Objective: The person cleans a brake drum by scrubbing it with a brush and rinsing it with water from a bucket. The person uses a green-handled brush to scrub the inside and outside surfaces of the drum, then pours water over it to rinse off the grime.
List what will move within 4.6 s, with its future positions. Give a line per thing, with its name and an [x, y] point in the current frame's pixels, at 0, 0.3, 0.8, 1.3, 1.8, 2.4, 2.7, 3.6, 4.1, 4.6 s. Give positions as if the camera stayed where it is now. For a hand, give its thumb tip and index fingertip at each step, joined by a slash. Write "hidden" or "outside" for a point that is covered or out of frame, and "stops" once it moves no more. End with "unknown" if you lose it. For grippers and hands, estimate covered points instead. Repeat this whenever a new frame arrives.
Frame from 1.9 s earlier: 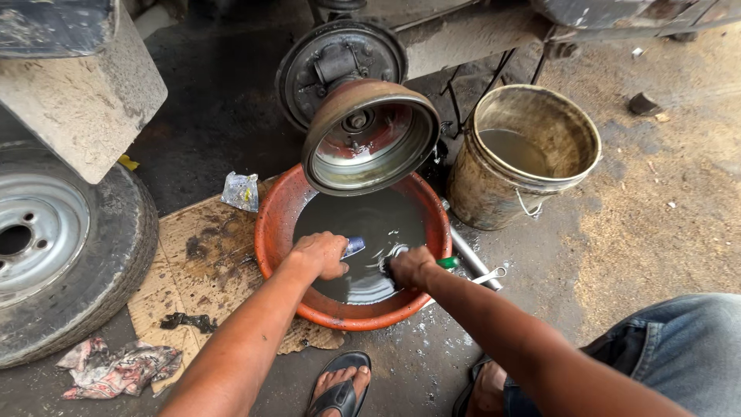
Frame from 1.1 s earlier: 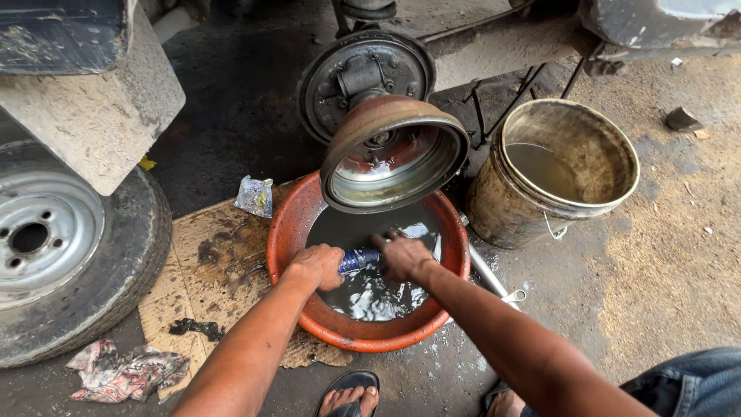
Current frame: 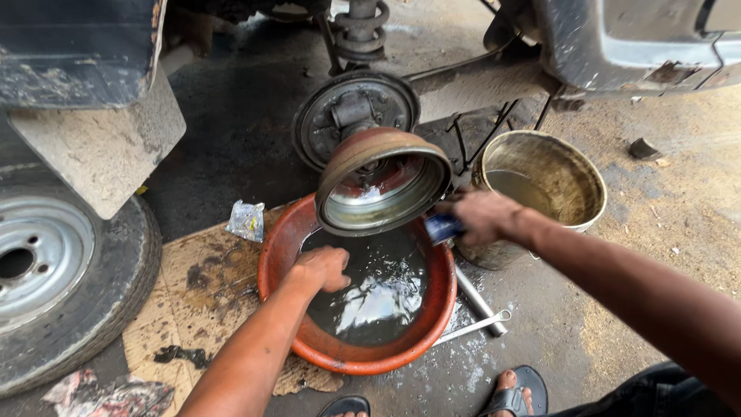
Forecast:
rusty red brake drum: [383, 181] [383, 181] [383, 181] [386, 175] [386, 184] [377, 195] [378, 197] [378, 194] [374, 188] [375, 188]
small blue plastic container: [443, 227] [516, 147] [521, 154] [526, 160] [531, 167] [465, 234] [443, 220] [471, 228] [472, 232] [463, 244]
left hand: [345, 283]/[341, 268] [339, 271]/[331, 256] [311, 253]/[300, 230] [333, 215]/[317, 176] [358, 198]/[327, 143] [377, 173]/[371, 135] [380, 186]/[373, 153] [429, 207]/[428, 187] [380, 238]/[384, 205] [390, 229]/[390, 182]
right hand: [464, 238]/[444, 215] [516, 165]/[522, 134] [506, 212]/[507, 218] [504, 201]/[507, 208] [546, 156]/[561, 165] [443, 197]/[464, 194] [414, 177]/[446, 179] [438, 186]/[468, 190] [428, 186]/[460, 191] [434, 223]/[471, 219]

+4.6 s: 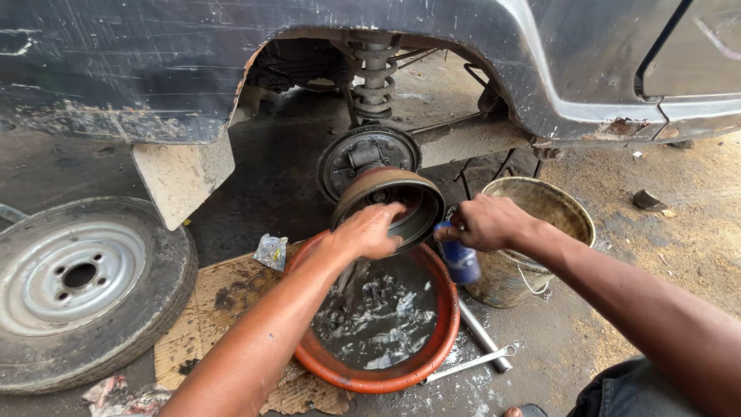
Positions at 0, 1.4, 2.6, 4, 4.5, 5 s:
rusty red brake drum: [388, 210] [386, 211] [390, 210] [394, 209] [395, 215] [406, 217]
small blue plastic container: [459, 256] [462, 219] [505, 210] hidden hidden [531, 248]
left hand: [399, 243]/[400, 205] [422, 208]/[418, 194] [391, 197]/[402, 197] [348, 216]/[345, 203] [343, 222]/[340, 212] [352, 235]/[345, 209]
right hand: [434, 236]/[466, 236] [417, 185]/[448, 178] [489, 182]/[507, 183] [430, 216]/[453, 207] [432, 223]/[440, 220] [449, 238]/[461, 227]

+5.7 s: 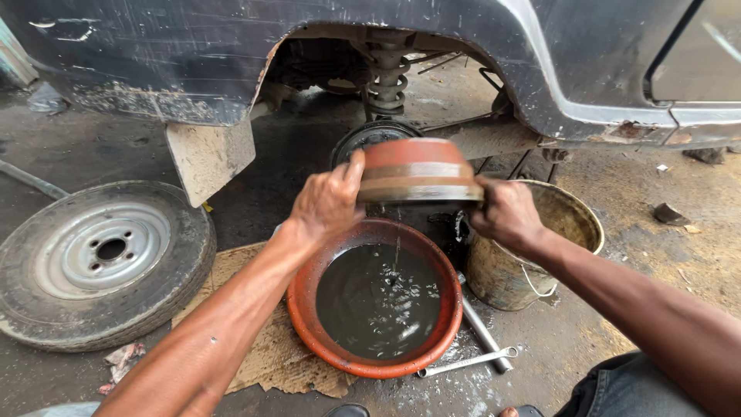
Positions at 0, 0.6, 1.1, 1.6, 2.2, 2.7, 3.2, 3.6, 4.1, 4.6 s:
rusty red brake drum: [417, 174] [410, 180] [395, 190] [336, 222] [246, 290] [99, 247] stops
left hand: [360, 206]/[358, 149] [350, 213]/[351, 156] [345, 210]/[339, 163] [276, 222]/[280, 197] [184, 301]/[182, 305] [173, 268]/[175, 271] [302, 266]/[307, 266] [354, 311]/[354, 283] [356, 336]/[362, 325] [355, 326]/[360, 330]
right hand: [474, 199]/[470, 186] [454, 208]/[458, 186] [444, 216]/[446, 191] [370, 242]/[394, 232] [272, 254]/[279, 264] [317, 278]/[322, 272] [379, 282]/[370, 272] [384, 320]/[368, 287] [384, 319]/[382, 309] [405, 331]/[407, 323]

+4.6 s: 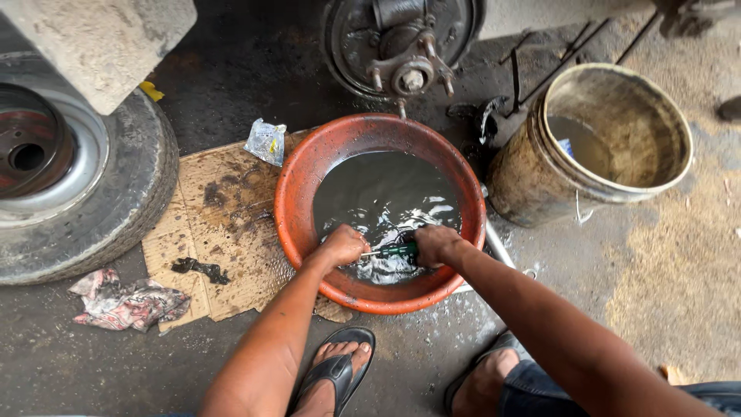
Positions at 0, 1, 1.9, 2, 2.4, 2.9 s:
dark green screwdriver: [394, 250] [426, 195] [410, 200] [409, 204] [411, 192] hidden
left hand: [361, 249]/[368, 253] [356, 227]/[359, 217] [398, 218]/[403, 188] [394, 221]/[400, 198] [356, 208]/[361, 200] [366, 205]/[360, 184]
right hand: [421, 259]/[422, 248] [426, 205]/[424, 202] [419, 206]/[419, 201] [416, 205]/[421, 203] [414, 203]/[419, 193] [412, 216]/[415, 210]

